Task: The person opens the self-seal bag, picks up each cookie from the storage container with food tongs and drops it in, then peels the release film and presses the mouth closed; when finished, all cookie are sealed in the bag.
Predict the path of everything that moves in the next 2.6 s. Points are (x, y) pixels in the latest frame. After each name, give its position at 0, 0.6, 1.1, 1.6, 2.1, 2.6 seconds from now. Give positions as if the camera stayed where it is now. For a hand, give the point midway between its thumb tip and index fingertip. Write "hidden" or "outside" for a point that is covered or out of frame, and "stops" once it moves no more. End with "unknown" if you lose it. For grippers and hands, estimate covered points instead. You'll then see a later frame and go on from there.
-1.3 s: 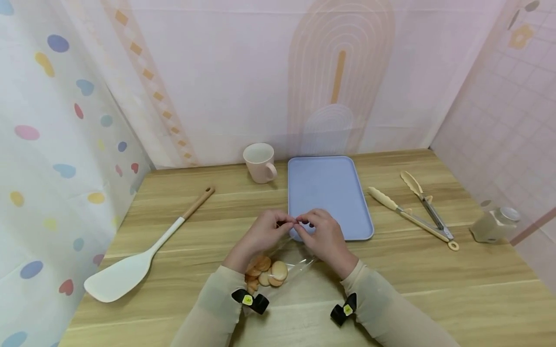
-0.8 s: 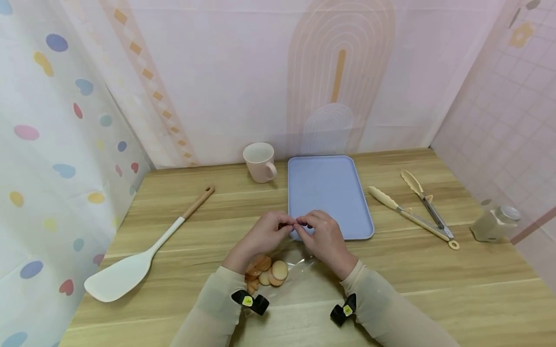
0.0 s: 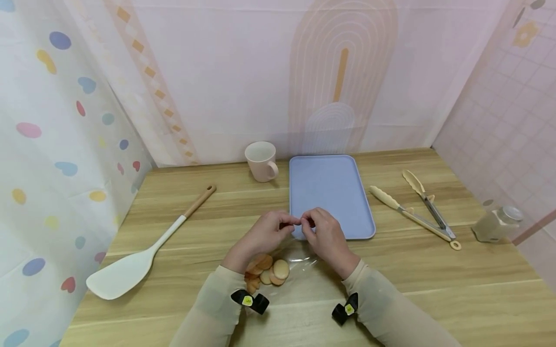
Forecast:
clear self-seal bag of cookies: (277, 262) (276, 262) (275, 253) (273, 235) (262, 218) (252, 214)
thin clear release film strip: hidden hidden (305, 216) (311, 199) (323, 189) (329, 186)
left hand: (285, 225) (282, 224) (272, 216) (251, 197) (229, 182) (218, 178)
right hand: (290, 220) (292, 219) (302, 210) (317, 198) (335, 187) (350, 181)

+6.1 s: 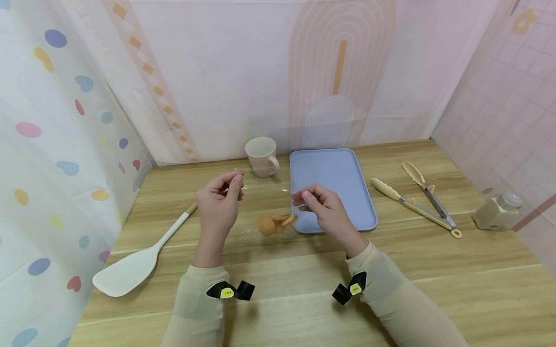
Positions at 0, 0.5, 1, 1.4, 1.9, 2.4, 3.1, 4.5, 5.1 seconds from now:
clear self-seal bag of cookies: (272, 210) (280, 236) (285, 233) (282, 234) (281, 233) (280, 232) (280, 223) (277, 223) (282, 226)
left hand: (231, 176) (246, 197) (255, 208) (255, 203) (256, 201) (254, 199) (245, 191) (243, 189) (247, 195)
right hand: (287, 196) (288, 213) (295, 212) (292, 203) (289, 198) (284, 198) (291, 193) stops

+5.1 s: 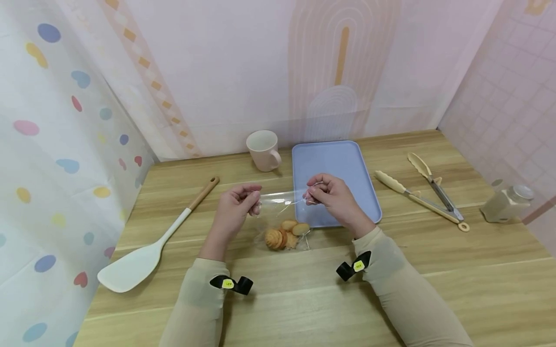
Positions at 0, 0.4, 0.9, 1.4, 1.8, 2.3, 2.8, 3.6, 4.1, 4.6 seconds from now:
left hand: (249, 190) (246, 189) (245, 188) (242, 191) (242, 194) (243, 197) (250, 195) (254, 187) (269, 199) (268, 197)
right hand: (295, 187) (296, 187) (297, 187) (299, 188) (301, 188) (302, 188) (298, 189) (296, 185) (275, 195) (277, 204)

